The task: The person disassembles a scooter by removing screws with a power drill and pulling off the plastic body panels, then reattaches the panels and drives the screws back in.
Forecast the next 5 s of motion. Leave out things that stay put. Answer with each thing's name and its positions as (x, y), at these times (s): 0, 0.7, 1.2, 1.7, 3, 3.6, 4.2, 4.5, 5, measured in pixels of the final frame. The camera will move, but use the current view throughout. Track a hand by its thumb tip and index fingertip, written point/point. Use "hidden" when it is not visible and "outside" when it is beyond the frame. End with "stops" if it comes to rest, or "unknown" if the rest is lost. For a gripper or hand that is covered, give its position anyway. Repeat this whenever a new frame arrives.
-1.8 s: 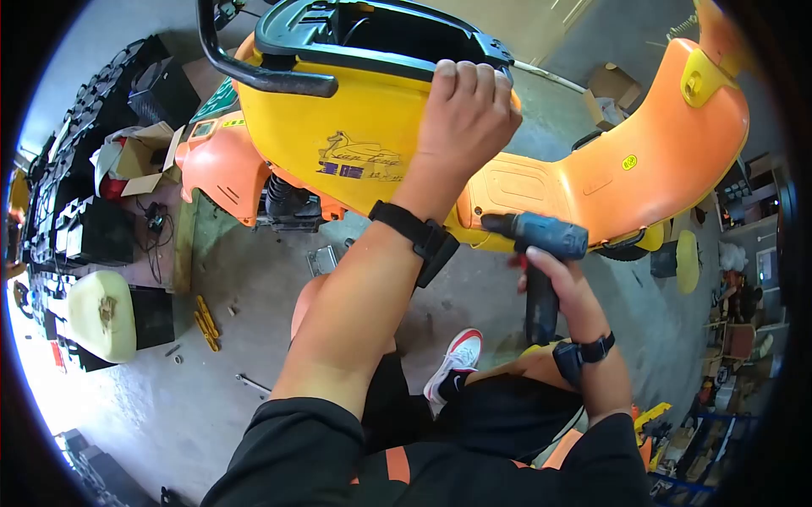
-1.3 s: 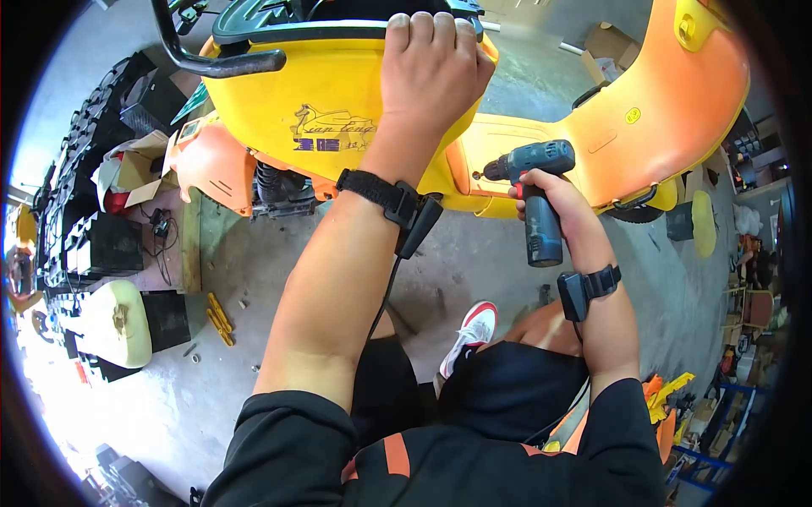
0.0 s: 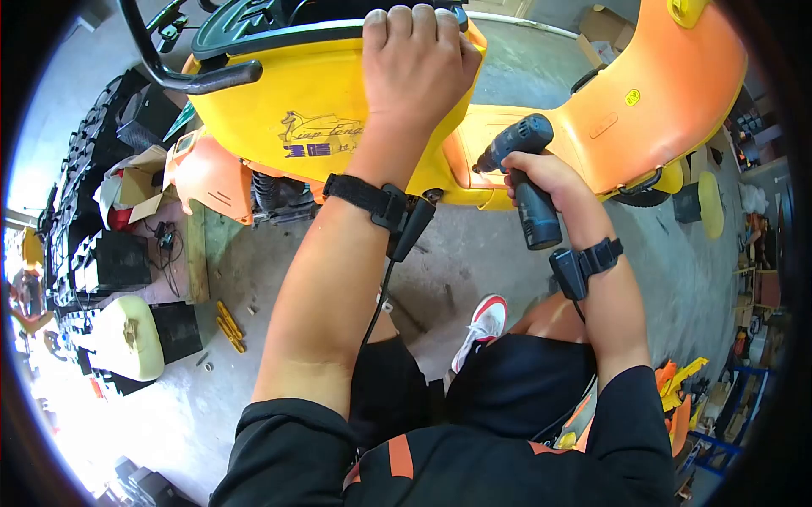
blue and black cordless drill: (527, 169) (531, 166) (536, 167) (550, 168) (432, 311) stops
right hand: (503, 162)/(507, 171) (502, 157)/(505, 165) (505, 158)/(507, 166) (518, 159)/(517, 167) (485, 190)/(471, 196) (502, 155)/(479, 159) (496, 168)/(485, 174) (503, 165)/(495, 183) (529, 173)/(512, 179)

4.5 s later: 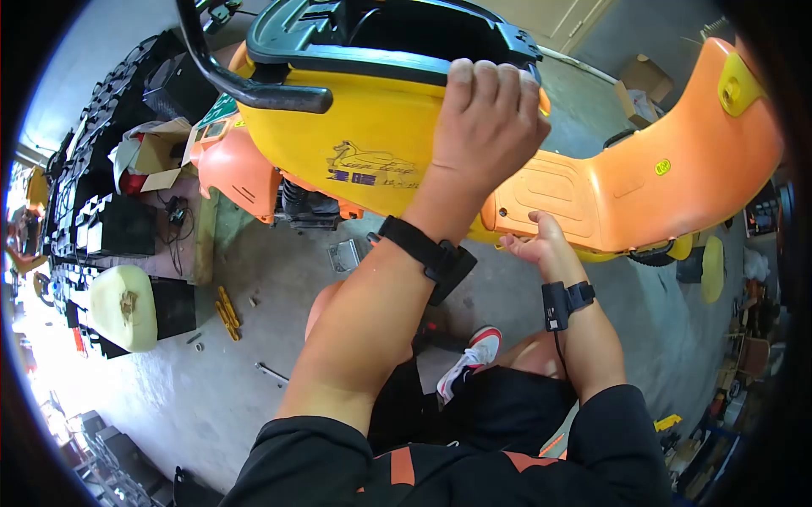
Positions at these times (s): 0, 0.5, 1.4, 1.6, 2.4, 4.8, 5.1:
left hand: (529, 101)/(515, 79) (529, 99)/(525, 81) (528, 98)/(525, 83) (528, 97)/(526, 80) (535, 106)/(530, 86) (470, 181)/(452, 170) (492, 110)/(465, 96)
right hand: (529, 213)/(516, 226) (551, 223)/(533, 226) (536, 219)/(529, 226) (530, 224)/(526, 230) (523, 257)/(514, 227) (459, 129)/(459, 131) (505, 114)/(505, 114)

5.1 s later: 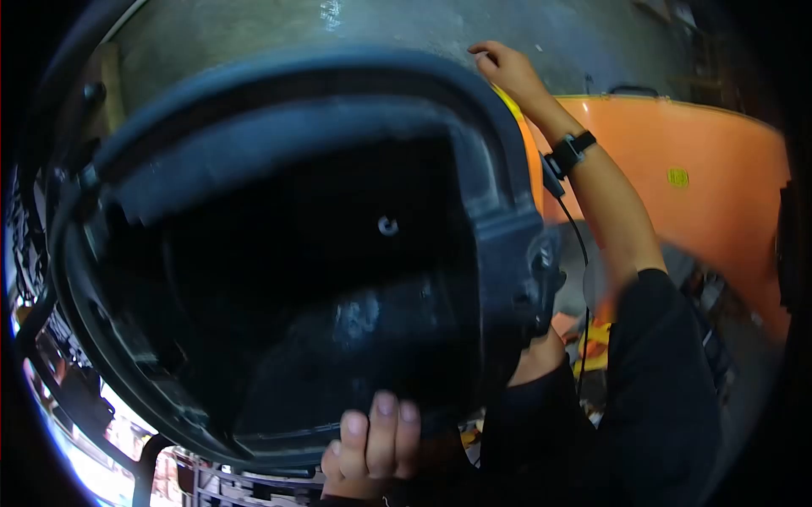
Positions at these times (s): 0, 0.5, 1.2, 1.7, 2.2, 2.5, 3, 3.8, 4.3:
yellow scooter side panel: (319, 357) (319, 357) (319, 357) (319, 357) (393, 246) (363, 236) (346, 248) (359, 258) (357, 256)
left hand: (429, 435)/(401, 399) (429, 438)/(401, 408) (427, 452)/(410, 431) (533, 384)/(549, 388) (532, 210)/(564, 184) (537, 220)/(565, 185) (545, 221)/(564, 189) (552, 212)/(572, 182) (528, 217)/(571, 180)
right hand: (472, 62)/(471, 54) (451, 292)/(455, 292) (491, 250)/(491, 243) (525, 225)/(511, 221) (553, 218)/(540, 203) (552, 217)/(539, 200) (548, 217)/(537, 204) (556, 223)/(542, 205) (554, 222)/(541, 205)

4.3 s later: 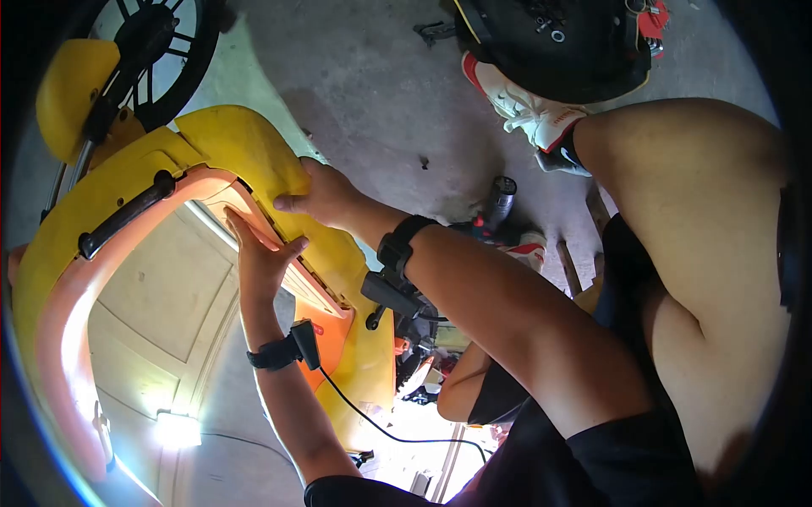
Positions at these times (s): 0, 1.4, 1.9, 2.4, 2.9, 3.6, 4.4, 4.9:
left hand: (298, 242)/(229, 209) (284, 254)/(250, 224) (287, 250)/(254, 223) (290, 247)/(251, 221) (280, 238)/(240, 212) (274, 246)/(250, 210) (274, 236)/(255, 223) (269, 225)/(250, 224)
right hand: (274, 209)/(290, 176) (272, 223)/(299, 175) (275, 219)/(292, 157) (277, 220)/(298, 157) (276, 224)/(292, 166) (275, 224)/(297, 168) (276, 223)/(305, 169) (274, 223)/(306, 166)

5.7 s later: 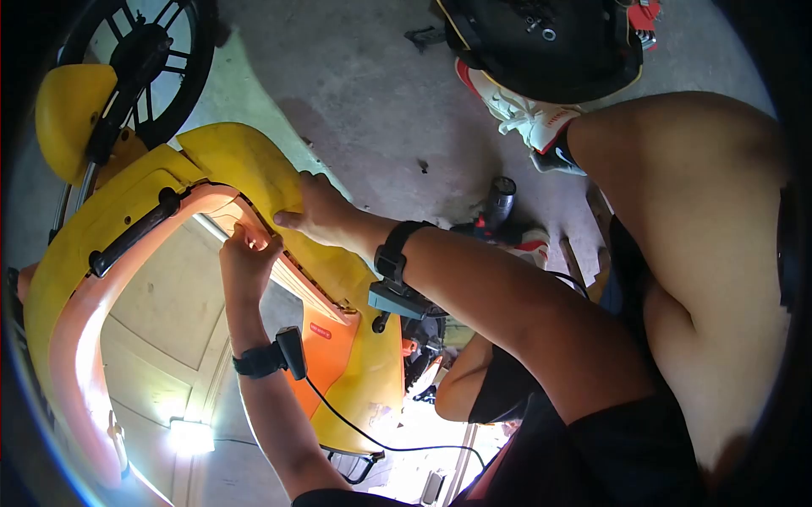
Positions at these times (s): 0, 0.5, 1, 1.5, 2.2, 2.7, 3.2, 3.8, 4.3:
left hand: (274, 239)/(261, 244) (273, 243)/(266, 236) (276, 241)/(264, 240) (285, 251)/(249, 230) (298, 269)/(260, 248) (302, 270)/(255, 246) (311, 276)/(257, 246) (310, 278)/(257, 247) (276, 259)/(257, 242)

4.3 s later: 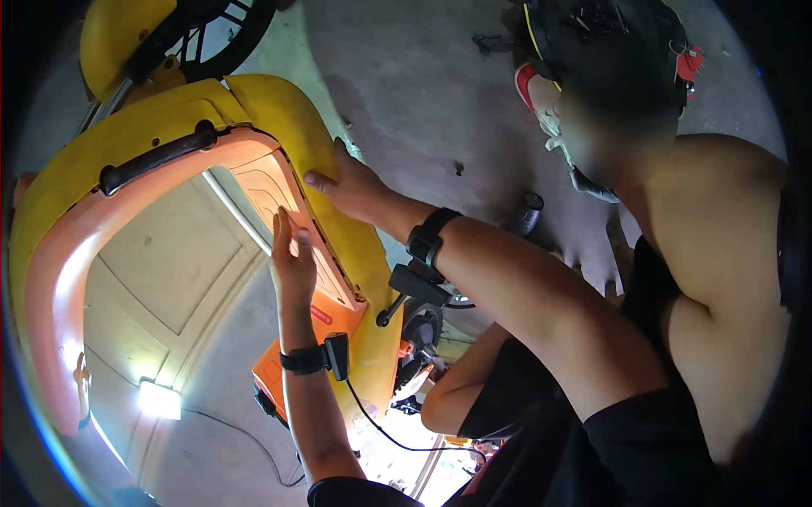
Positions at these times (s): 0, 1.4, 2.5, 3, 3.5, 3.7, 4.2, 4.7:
yellow scooter side panel: (372, 346) (352, 386) (359, 363) stops
left hand: (298, 228)/(280, 208) (356, 234)/(293, 228) (330, 249)/(295, 240) (326, 249)/(294, 239) (325, 250)/(293, 240) (332, 247)/(290, 242) (358, 255)/(306, 254) (338, 355)/(317, 348)
right hand: (306, 176)/(337, 141) (271, 189)/(315, 133) (248, 229)/(266, 224) (238, 221)/(256, 213) (246, 226)/(214, 216) (252, 215)/(223, 196) (253, 210)/(231, 191) (281, 243)/(268, 225)

